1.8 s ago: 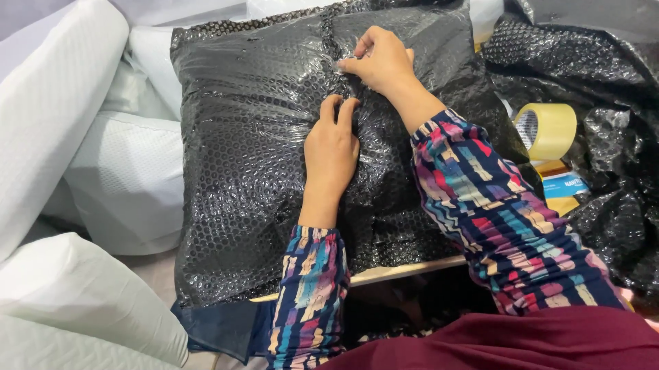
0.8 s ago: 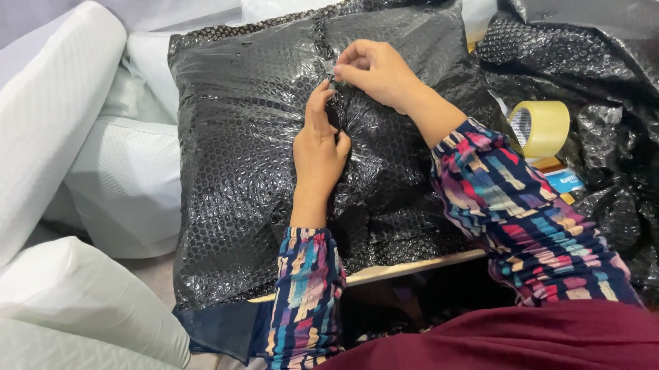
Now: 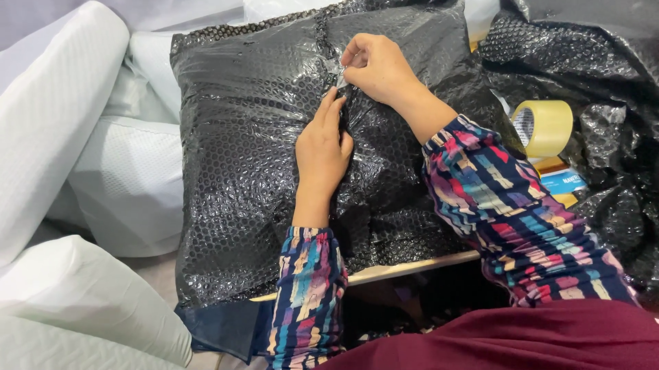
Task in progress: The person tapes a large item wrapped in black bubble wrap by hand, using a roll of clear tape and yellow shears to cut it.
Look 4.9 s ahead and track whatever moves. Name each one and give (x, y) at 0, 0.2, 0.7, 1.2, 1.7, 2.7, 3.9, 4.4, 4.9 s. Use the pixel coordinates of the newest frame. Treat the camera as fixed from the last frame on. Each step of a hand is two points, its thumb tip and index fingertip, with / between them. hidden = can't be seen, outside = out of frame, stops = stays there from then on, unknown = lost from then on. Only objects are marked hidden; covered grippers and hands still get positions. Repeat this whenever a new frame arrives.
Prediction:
left hand: (340, 132)/(342, 98) (341, 133)/(343, 101) (341, 135)/(343, 101) (341, 134)/(344, 101) (341, 133)/(344, 101) (387, 206)/(344, 162) (357, 214)/(357, 186) (378, 219)/(364, 187) (380, 222)/(362, 188)
right hand: (351, 72)/(346, 68) (353, 65)/(351, 62) (340, 70)/(346, 58) (336, 72)/(356, 54) (344, 65)/(358, 52) (379, 181)/(367, 150) (364, 233)/(367, 206) (390, 247)/(385, 218) (432, 233)/(424, 216)

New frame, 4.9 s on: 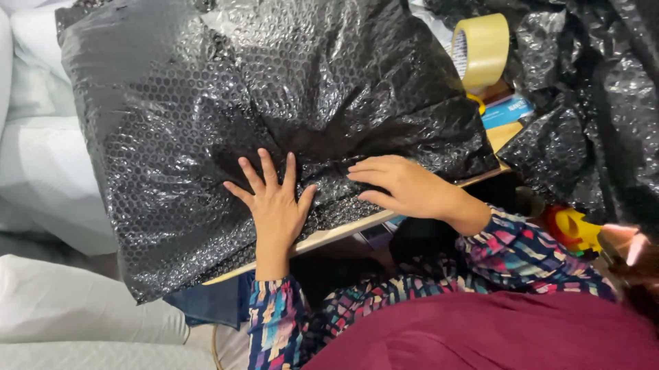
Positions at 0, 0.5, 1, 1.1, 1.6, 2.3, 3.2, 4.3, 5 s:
roll of clear tape: (480, 50) (480, 50) (478, 52) (475, 53) (497, 26) (419, 136) (353, 202) (352, 205) (357, 216)
left hand: (316, 187)/(292, 155) (343, 203)/(314, 167) (417, 177)/(411, 156) (433, 160)/(434, 140) (473, 90)/(450, 35) (425, 148)/(401, 100) (337, 205)/(333, 180) (346, 228)/(328, 185) (358, 226)/(342, 193)
right hand: (358, 193)/(351, 176) (507, 72)/(517, 42) (500, 57)/(525, 14) (494, 58)/(525, 14) (521, 49)/(567, 0) (425, 126)/(423, 100) (344, 191)/(348, 191) (342, 203)/(341, 200) (344, 221)/(346, 219)

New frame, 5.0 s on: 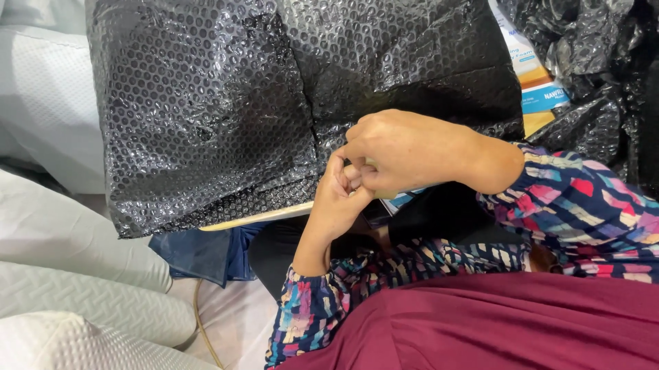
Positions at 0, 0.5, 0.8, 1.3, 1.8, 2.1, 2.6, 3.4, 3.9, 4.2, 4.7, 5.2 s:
roll of clear tape: (373, 177) (369, 156) (374, 156) (377, 157) (378, 157) (380, 157) (381, 156) (379, 160) (378, 159) (376, 157) (377, 155) (382, 154)
left hand: (373, 186)/(361, 150) (366, 177)/(343, 134) (360, 180)/(349, 138) (361, 182)/(355, 145) (365, 169)/(358, 146) (360, 166)/(359, 145) (370, 173)/(359, 142) (379, 184)/(375, 156) (359, 165)/(375, 156) (356, 157)/(372, 152) (356, 156)/(375, 154) (378, 172)/(388, 165)
right hand: (365, 172)/(367, 172) (389, 158)/(394, 127) (393, 178)/(386, 125) (398, 179)/(386, 130) (395, 178)/(385, 130) (397, 178)/(386, 132) (470, 274)/(428, 257) (377, 166)/(361, 146) (382, 162)/(370, 139) (378, 158)/(370, 140) (377, 149)/(367, 137) (375, 153)/(376, 152)

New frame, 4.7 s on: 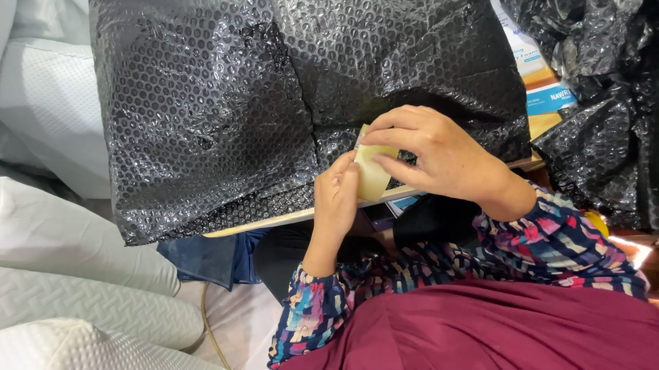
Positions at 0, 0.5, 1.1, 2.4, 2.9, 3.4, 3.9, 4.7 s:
left hand: (353, 164)/(373, 161) (376, 180)/(386, 172) (382, 182)/(394, 148) (384, 184)/(383, 154) (383, 185)/(379, 153) (382, 186)/(381, 150) (380, 185)/(379, 153) (384, 186)/(388, 156)
right hand: (373, 158)/(362, 146) (371, 162)/(372, 160) (377, 165)/(376, 162) (381, 156)/(376, 155) (379, 156)/(376, 156) (375, 163)/(377, 162) (378, 165)/(375, 158) (380, 165)/(382, 167)

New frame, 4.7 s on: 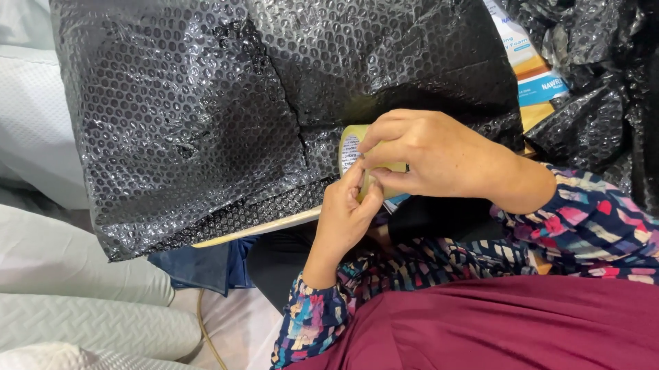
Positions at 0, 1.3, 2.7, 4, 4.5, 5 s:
left hand: (376, 187)/(379, 155) (382, 184)/(379, 149) (380, 182)/(379, 150) (375, 182)/(374, 149) (371, 181)/(374, 161) (372, 181)/(365, 147)
right hand: (371, 167)/(373, 168) (378, 159)/(378, 164) (374, 161)/(373, 158) (373, 162)/(371, 166) (367, 163)/(365, 162) (368, 163)/(359, 165)

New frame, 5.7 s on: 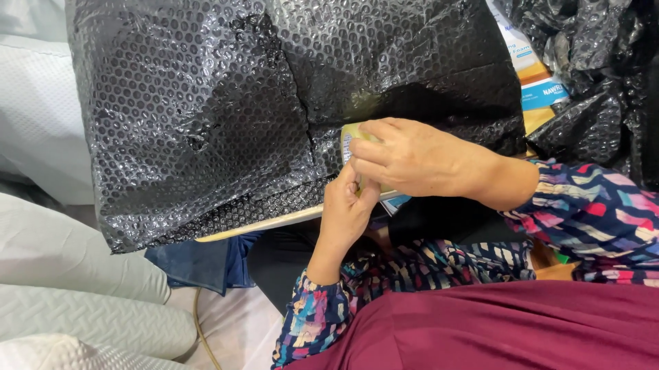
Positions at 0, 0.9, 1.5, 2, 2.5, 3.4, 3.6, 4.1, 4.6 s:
left hand: (370, 179)/(372, 162) (377, 177)/(367, 147) (376, 177)/(371, 146) (379, 179)/(371, 148) (379, 179)/(374, 150) (381, 181)/(379, 158) (388, 181)/(383, 152) (381, 183)/(373, 149) (380, 180)/(372, 149)
right hand: (369, 160)/(366, 161) (368, 158)/(365, 159) (368, 163)/(371, 162) (368, 157)/(366, 156) (375, 157)/(368, 155) (382, 153)/(372, 154) (383, 159)/(382, 163) (380, 158)/(381, 160) (375, 151)/(367, 146)

